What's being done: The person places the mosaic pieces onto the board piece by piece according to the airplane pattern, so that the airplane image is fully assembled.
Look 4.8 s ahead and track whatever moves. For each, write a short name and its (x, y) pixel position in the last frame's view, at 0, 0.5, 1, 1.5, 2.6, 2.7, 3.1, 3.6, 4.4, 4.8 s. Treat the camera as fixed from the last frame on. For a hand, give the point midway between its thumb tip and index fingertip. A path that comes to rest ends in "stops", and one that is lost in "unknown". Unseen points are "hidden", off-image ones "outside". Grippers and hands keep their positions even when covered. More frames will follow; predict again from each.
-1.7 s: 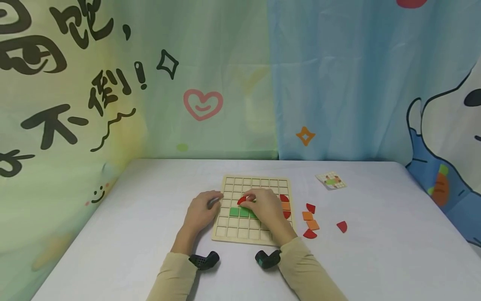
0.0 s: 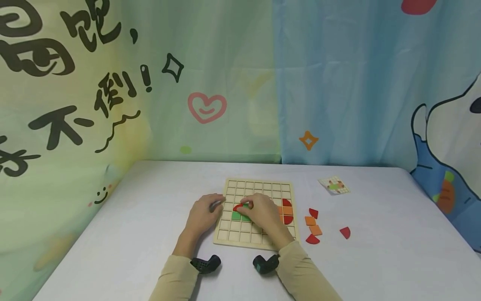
right hand: (244, 205) (245, 204) (244, 203) (244, 204) (244, 204) (244, 204) (246, 201) (289, 196) (311, 207) (312, 207)

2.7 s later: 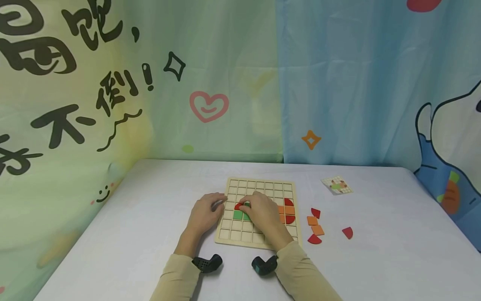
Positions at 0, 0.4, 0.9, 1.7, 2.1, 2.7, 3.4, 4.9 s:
red quarter-circle tile: (316, 212) (316, 212) (315, 211) (313, 208) (313, 207) (311, 208) (298, 196) (229, 213)
right hand: (245, 204) (248, 200) (291, 196) (313, 207) (314, 207) (314, 208) (301, 195) (235, 213)

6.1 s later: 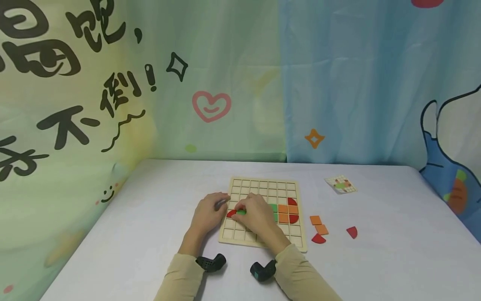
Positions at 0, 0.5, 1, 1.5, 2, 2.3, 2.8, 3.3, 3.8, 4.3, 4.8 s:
orange square tile: (316, 220) (316, 220) (316, 220) (316, 222) (314, 215) (314, 214) (312, 211) (310, 205) (303, 196) (294, 190) (275, 190)
right hand: (240, 212) (253, 205) (295, 198) (317, 213) (317, 212) (316, 212) (315, 210) (315, 205) (307, 195) (298, 189) (280, 189)

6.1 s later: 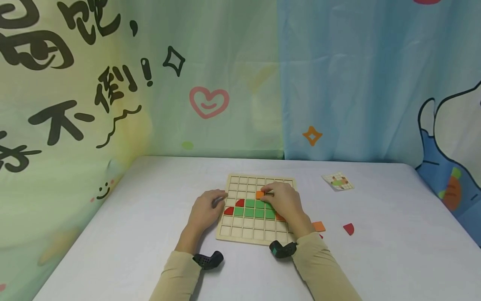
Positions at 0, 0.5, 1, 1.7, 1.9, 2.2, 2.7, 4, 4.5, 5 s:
red quarter-circle tile: (349, 228) (349, 228) (349, 228) (349, 228) (349, 228) (349, 228) (349, 228) (337, 215) (330, 209) (315, 192)
right hand: (265, 193) (266, 192) (265, 192) (266, 193) (266, 194) (266, 194) (273, 192) (337, 215) (329, 211) (314, 193)

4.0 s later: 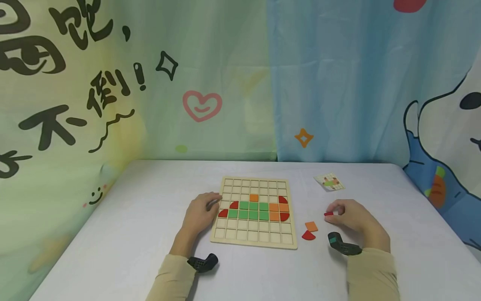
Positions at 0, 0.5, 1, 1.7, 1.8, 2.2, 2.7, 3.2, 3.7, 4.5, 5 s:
red quarter-circle tile: (329, 214) (322, 209) (308, 193) (266, 183) (263, 185) (258, 188) (256, 188) stops
orange square tile: (311, 227) (311, 227) (311, 227) (311, 227) (311, 227) (311, 227) (311, 227) (311, 227) (311, 227) (308, 212) (308, 209)
right hand: (329, 215) (321, 211) (306, 193) (268, 183) (265, 185) (260, 188) (258, 186) (259, 186) (283, 183) (311, 210) (309, 209)

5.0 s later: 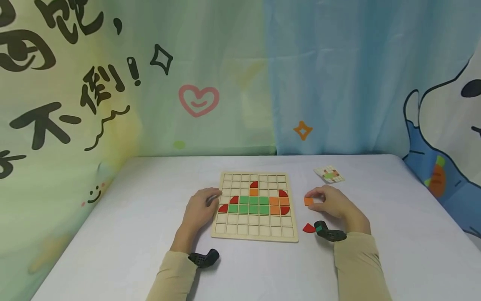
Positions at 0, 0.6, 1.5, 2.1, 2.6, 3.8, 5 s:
orange square tile: (309, 201) (309, 197) (260, 208) (255, 218) stops
red quarter-circle tile: (309, 228) (309, 228) hidden hidden hidden (307, 226) (301, 214)
right hand: (310, 202) (310, 197) (264, 208) (261, 217) (265, 217) (310, 224) (302, 217)

